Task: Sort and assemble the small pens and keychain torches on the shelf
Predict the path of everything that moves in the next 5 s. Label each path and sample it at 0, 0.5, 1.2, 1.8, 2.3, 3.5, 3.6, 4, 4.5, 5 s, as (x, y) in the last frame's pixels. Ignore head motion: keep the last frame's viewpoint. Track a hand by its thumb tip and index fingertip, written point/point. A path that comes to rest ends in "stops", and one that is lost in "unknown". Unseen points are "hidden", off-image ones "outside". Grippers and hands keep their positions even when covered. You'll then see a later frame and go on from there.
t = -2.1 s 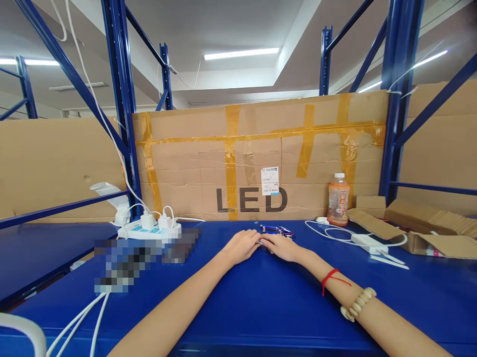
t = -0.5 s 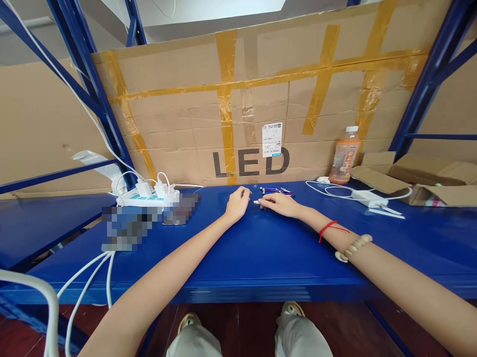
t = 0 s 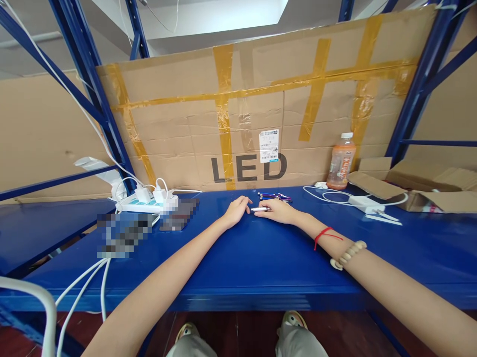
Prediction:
right hand: (255, 214)/(264, 215) (256, 210)/(260, 213) (259, 210)/(256, 208) (255, 206)/(262, 215) (255, 205)/(255, 210) (255, 206)/(259, 213) (255, 206)/(258, 212) (257, 211)/(259, 211) (254, 210)/(265, 216) (254, 209)/(266, 215)

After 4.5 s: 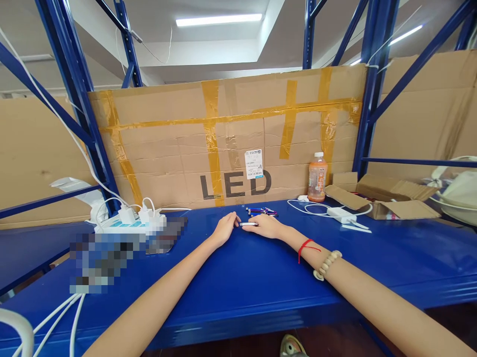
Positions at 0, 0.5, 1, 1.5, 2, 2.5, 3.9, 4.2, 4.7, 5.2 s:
right hand: (243, 226)/(254, 232) (243, 225)/(255, 231) (243, 226)/(253, 232) (242, 227)/(257, 232) (243, 225)/(257, 231) (244, 227)/(254, 233) (243, 228)/(256, 232) (242, 229)/(258, 232) (244, 226)/(253, 233) (248, 221)/(248, 224)

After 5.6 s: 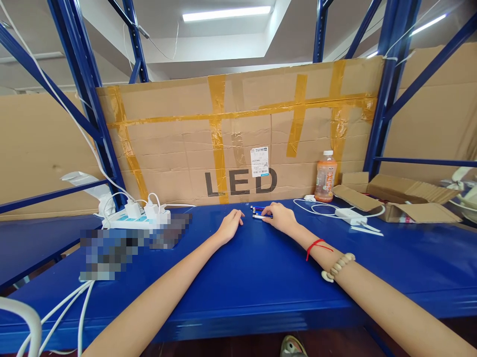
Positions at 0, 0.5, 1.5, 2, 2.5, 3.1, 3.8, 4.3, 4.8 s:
small white pen with a dark end: (261, 217) (260, 218) (210, 223) hidden hidden hidden hidden hidden hidden
bunch of small blue and purple pens: (264, 211) (260, 212) (205, 219) (217, 218) (227, 217) (234, 220) (234, 213) stops
left hand: (240, 209)/(245, 218) (239, 210)/(245, 218) (250, 217)/(255, 210) (224, 200)/(228, 197) (224, 212)/(222, 217) (241, 222)/(237, 224) (239, 212)/(236, 213) stops
right hand: (264, 218)/(262, 216) (252, 220)/(260, 204) unknown

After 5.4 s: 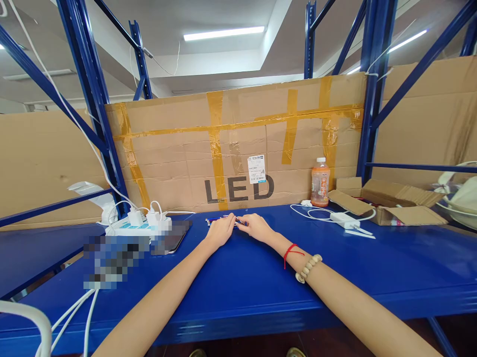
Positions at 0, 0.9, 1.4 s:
right hand: (237, 224)/(240, 229) (238, 222)/(242, 228) (242, 213)/(238, 217)

